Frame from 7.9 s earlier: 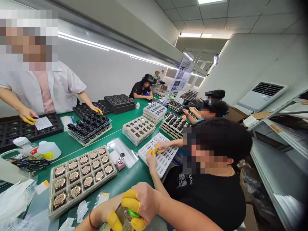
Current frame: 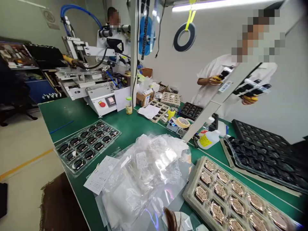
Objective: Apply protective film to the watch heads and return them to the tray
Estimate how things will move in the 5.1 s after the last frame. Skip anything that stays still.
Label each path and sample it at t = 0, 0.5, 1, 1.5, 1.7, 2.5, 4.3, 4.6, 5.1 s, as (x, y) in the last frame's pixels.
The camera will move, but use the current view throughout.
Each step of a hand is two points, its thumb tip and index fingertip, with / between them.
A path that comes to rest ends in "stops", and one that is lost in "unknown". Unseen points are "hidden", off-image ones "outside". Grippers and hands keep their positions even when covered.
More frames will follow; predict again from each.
rose gold watch head: (238, 206) (238, 206) (238, 206) (238, 206) (238, 206) (238, 206) (243, 209) outside (240, 221)

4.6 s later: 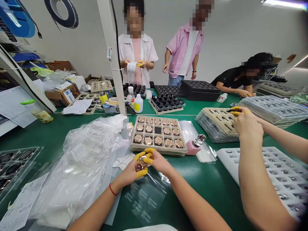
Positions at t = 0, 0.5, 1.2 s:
rose gold watch head: (143, 162) (159, 136) (159, 131)
left hand: (148, 170)/(147, 152) (145, 164)/(144, 153) (143, 162)/(144, 156)
right hand: (144, 159)/(144, 152) (157, 136)/(156, 133) (177, 121)/(176, 120)

